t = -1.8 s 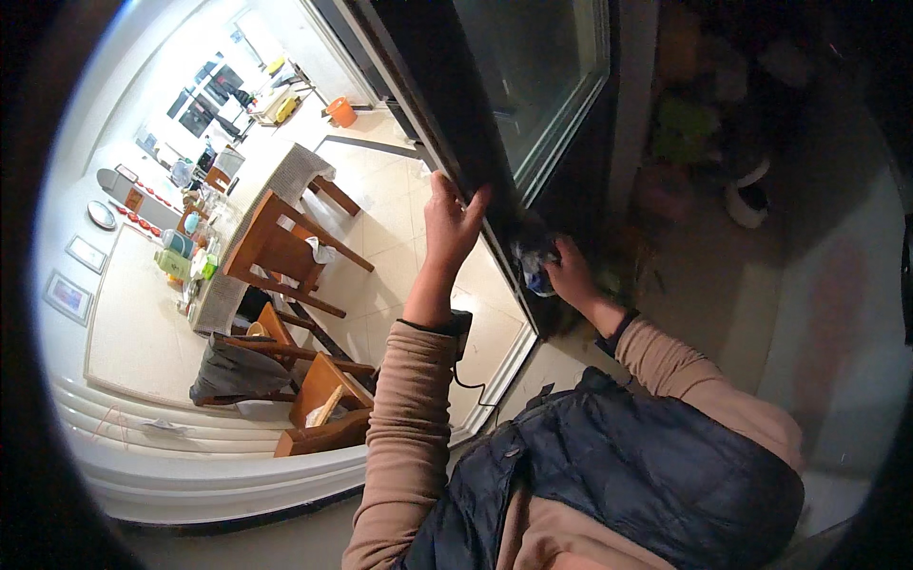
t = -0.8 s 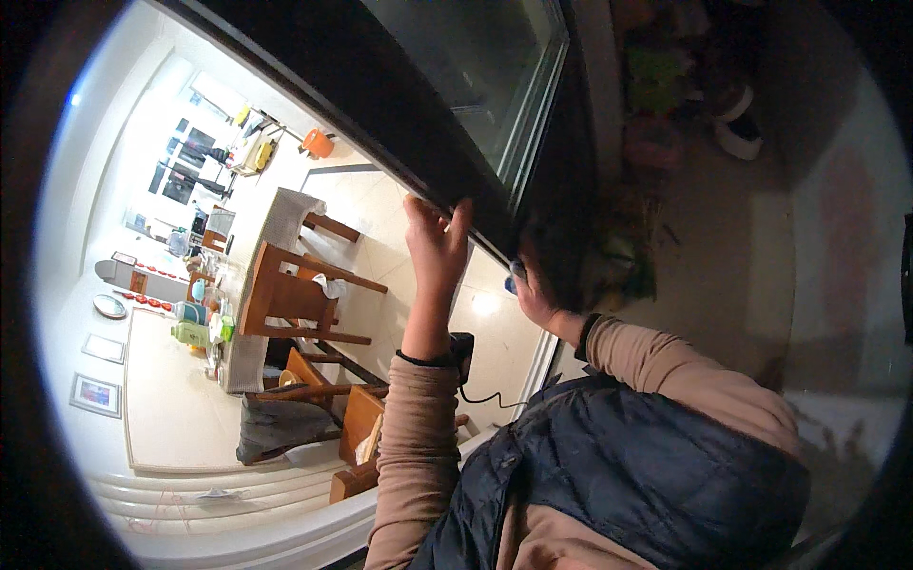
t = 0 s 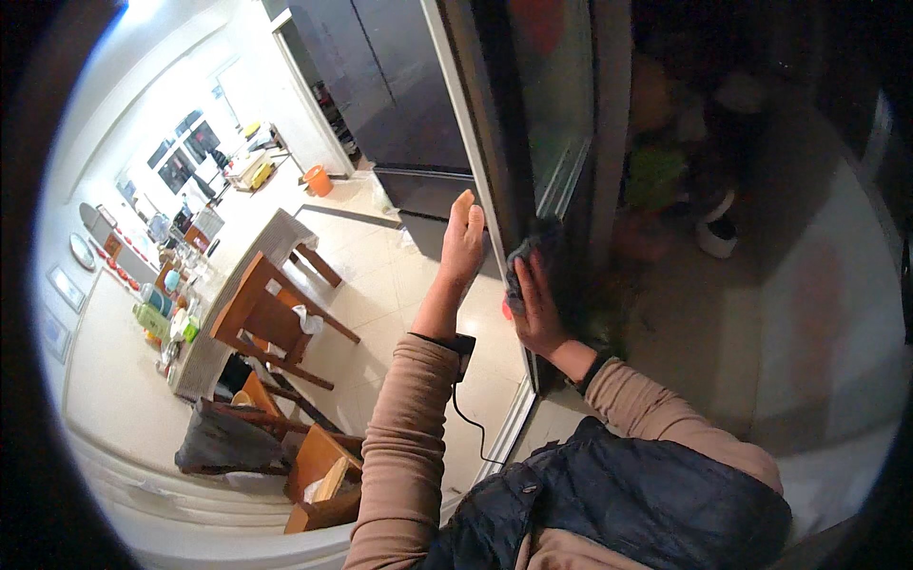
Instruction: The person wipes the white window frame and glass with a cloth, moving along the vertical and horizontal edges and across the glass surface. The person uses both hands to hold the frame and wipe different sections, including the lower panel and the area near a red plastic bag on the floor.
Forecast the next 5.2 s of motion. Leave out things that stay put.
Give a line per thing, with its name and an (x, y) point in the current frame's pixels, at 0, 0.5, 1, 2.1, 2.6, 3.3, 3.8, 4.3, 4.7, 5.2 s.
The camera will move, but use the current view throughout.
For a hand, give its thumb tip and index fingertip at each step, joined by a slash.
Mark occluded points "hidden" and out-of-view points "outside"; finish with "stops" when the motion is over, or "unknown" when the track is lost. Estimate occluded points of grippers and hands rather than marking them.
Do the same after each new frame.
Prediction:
blue-grey checked cloth: (531, 256) (528, 236) (530, 241) (488, 225) (504, 295) (498, 267) (506, 314) (482, 212) (525, 312) (448, 139)
left hand: (476, 206)/(477, 194) (506, 209)/(495, 183) (457, 199)/(483, 196) (431, 233)/(469, 224) (436, 229)/(470, 217) (440, 230)/(476, 222) (428, 251)/(460, 237) (444, 240)/(478, 231) (460, 255)/(484, 227) (458, 257)/(484, 223)
right hand: (514, 302)/(518, 264) (511, 293)/(500, 262) (524, 290)/(512, 258) (460, 265)/(463, 221) (485, 318)/(492, 281) (486, 301)/(481, 267) (490, 337)/(477, 310) (453, 258)/(442, 214) (490, 329)/(479, 298) (451, 180)/(447, 123)

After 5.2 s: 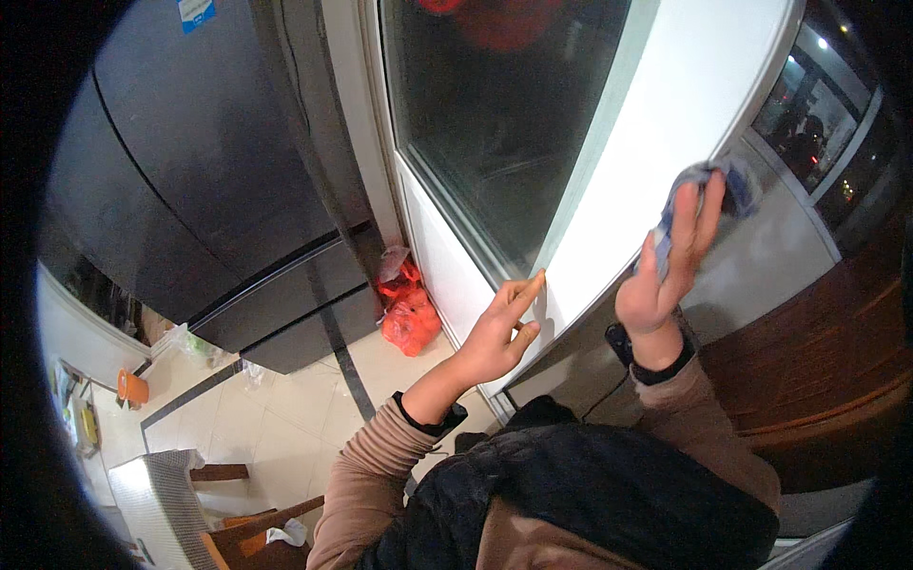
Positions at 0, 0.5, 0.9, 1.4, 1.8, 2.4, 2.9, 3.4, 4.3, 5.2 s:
blue-grey checked cloth: (709, 199) (595, 312) (592, 281) (591, 303) (608, 270) (530, 322) (469, 245) (427, 202) (398, 146) (396, 156)
left hand: (537, 325)/(543, 272) (534, 325)/(543, 275) (495, 345)/(512, 287) (582, 367)/(592, 302) (609, 316)/(612, 280) (534, 354)/(526, 322) (490, 265)/(470, 250) (447, 206)/(432, 204) (395, 139)/(389, 139) (391, 137)/(395, 139)
right hand: (651, 239)/(679, 180) (552, 329)/(538, 302) (550, 295)/(544, 250) (598, 348)/(626, 320) (634, 244)/(702, 224) (602, 256)/(677, 248) (599, 263)/(672, 259) (622, 282)/(697, 297) (637, 294)/(697, 324) (654, 274)/(694, 262)

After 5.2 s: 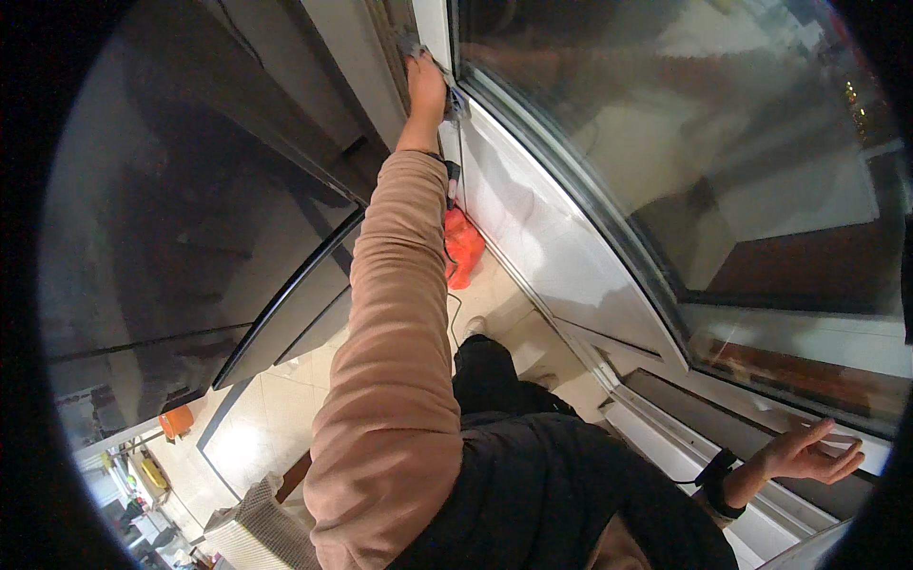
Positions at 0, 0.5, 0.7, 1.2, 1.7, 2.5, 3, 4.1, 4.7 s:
blue-grey checked cloth: (435, 78) (440, 83) (435, 83) (437, 83) (489, 120) (575, 266) (572, 251) (547, 196) (546, 193)
white-framed sliding glass door: (671, 171) (671, 171) (671, 171) (682, 182) (714, 163) (741, 134) (738, 144) (758, 208) (740, 336)
left hand: (423, 51)/(424, 51) (434, 68)/(432, 69) (435, 68)/(432, 67) (434, 74)/(432, 73) (491, 114)/(490, 120) (585, 207)/(537, 196) (570, 198)/(525, 185) (535, 155)/(506, 140) (528, 151)/(516, 145)
right hand: (837, 418)/(858, 437) (839, 424)/(855, 449) (837, 432)/(848, 454) (829, 440)/(842, 444) (820, 450)/(832, 454) (801, 432)/(816, 434) (789, 434)/(805, 433) (764, 428)/(775, 425) (758, 463)/(775, 454)

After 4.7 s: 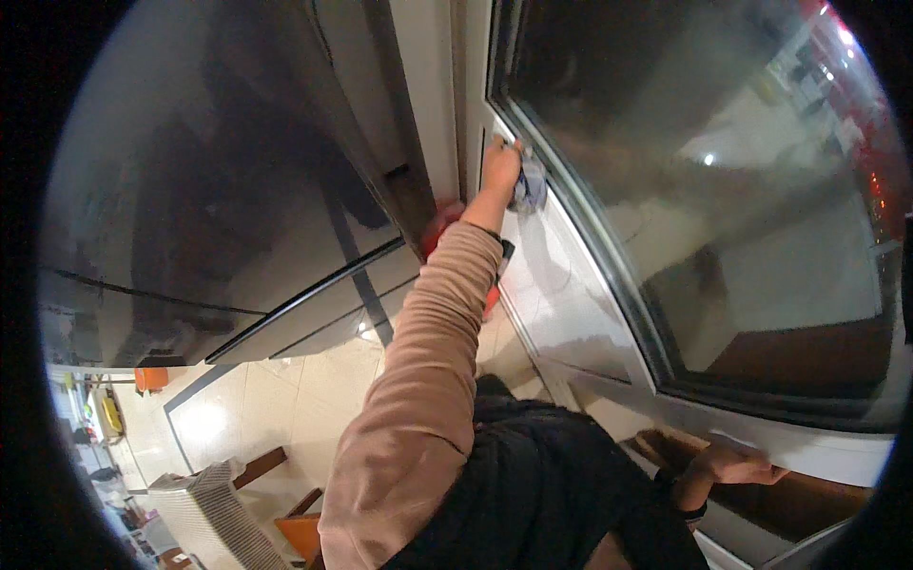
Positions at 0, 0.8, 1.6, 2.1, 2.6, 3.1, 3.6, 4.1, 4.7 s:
blue-grey checked cloth: (529, 182) (513, 175) (591, 280) (722, 316) (738, 290) (724, 275) (730, 273) (721, 264) (863, 408)
white-framed sliding glass door: outside outside outside (670, 207) (636, 194) (659, 220) (726, 291) (759, 326) (809, 257)
left hand: (515, 140)/(508, 141) (507, 135)/(501, 135) (619, 254)/(617, 226) (764, 293)/(733, 234) (769, 274)/(734, 237) (749, 257)/(728, 227) (756, 265)/(733, 226) (741, 255)/(724, 221) (857, 423)/(875, 385)
right hand: (766, 460)/(787, 458) (757, 451)/(773, 446) (722, 366)/(764, 361) (727, 321)/(744, 296) (713, 320)/(733, 279) (713, 318)/(726, 289) (746, 390)/(761, 364) (751, 409)/(766, 389) (743, 405)/(760, 378)

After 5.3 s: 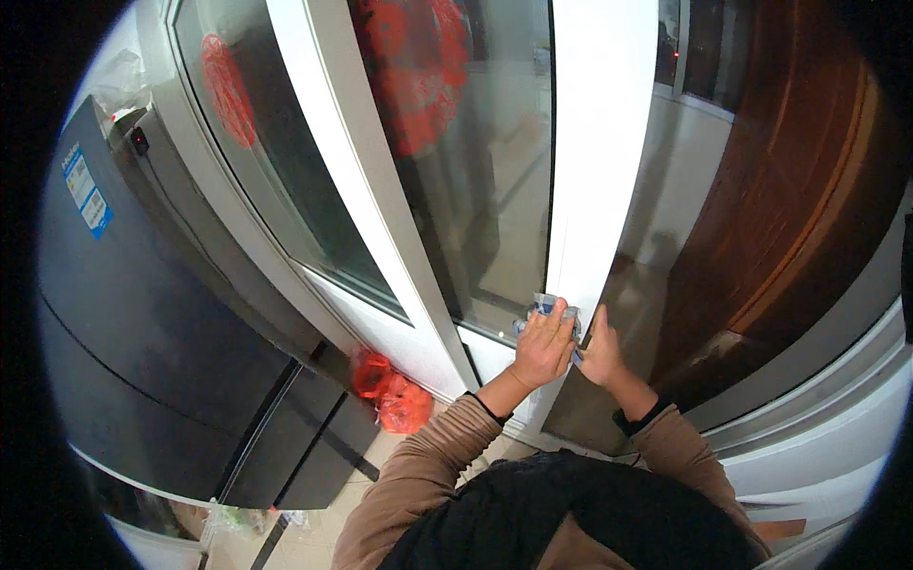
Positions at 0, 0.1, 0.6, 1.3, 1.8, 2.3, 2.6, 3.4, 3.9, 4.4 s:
blue-grey checked cloth: (549, 322) (554, 305) (552, 331) (478, 330) (442, 319) (447, 345) (455, 356) (368, 295) (409, 300) (347, 281)
left hand: (572, 340)/(569, 314) (581, 325)/(579, 297) (577, 349)/(581, 331) (498, 342)/(478, 323) (460, 327)/(428, 313) (469, 346)/(436, 331) (476, 358)/(445, 347) (372, 291)/(354, 283) (431, 310)/(413, 282) (334, 269)/(326, 267)
right hand: (567, 341)/(587, 312) (567, 342)/(587, 310) (596, 338)/(596, 301) (624, 319)/(615, 309) (633, 313)/(624, 303) (625, 315)/(622, 304) (635, 311)/(631, 298) (433, 284)/(440, 243) (433, 285)/(427, 264) (430, 294)/(421, 275)

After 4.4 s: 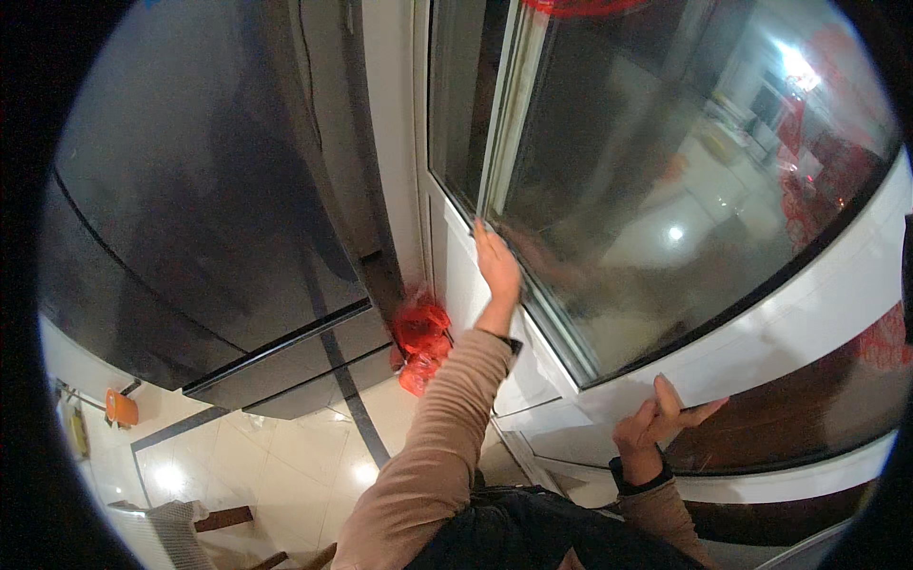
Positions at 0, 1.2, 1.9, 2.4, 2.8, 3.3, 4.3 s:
blue-grey checked cloth: (499, 256) (672, 286) (527, 163) hidden (698, 8) outside (440, 115)
left hand: (492, 233)/(478, 219) (683, 337)/(719, 316) (544, 174)/(528, 133) unknown
right hand: (656, 402)/(664, 377) (653, 396)/(652, 382) (665, 402)/(662, 391) (619, 342)/(616, 329) (617, 339)/(614, 323) (626, 349)/(623, 331) (642, 387)/(648, 374)

